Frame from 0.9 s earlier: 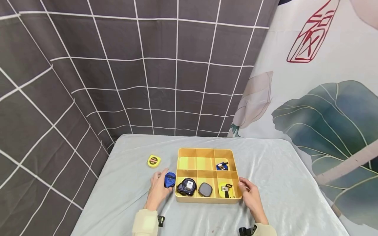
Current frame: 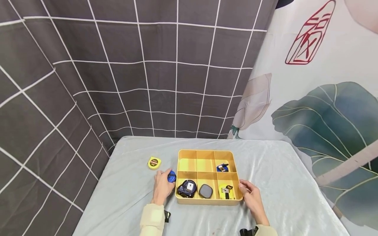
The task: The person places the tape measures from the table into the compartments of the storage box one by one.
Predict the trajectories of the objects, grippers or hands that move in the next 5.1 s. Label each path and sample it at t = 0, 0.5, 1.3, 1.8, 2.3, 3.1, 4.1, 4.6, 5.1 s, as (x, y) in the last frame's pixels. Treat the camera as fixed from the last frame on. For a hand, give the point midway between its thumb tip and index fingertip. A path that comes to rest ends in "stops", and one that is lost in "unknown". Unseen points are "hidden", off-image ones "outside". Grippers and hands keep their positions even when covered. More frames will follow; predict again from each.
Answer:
blue tape measure: (171, 177) (173, 167) (197, 161) (206, 161) (210, 162) hidden hidden hidden (205, 167)
left hand: (175, 177) (176, 167) (201, 161) (209, 162) (212, 163) (214, 166) (212, 165) (211, 165) (197, 155)

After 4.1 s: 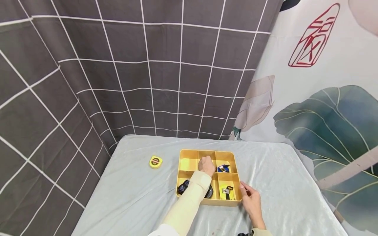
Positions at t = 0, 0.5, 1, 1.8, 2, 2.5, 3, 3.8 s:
yellow tape measure with a round dark label: (156, 162) (156, 162) (156, 162) (156, 162) (158, 160) (161, 159) (174, 151) (191, 160)
left hand: (213, 166) (213, 166) (198, 155) (162, 158) (164, 161) (165, 160) (179, 151) (195, 162)

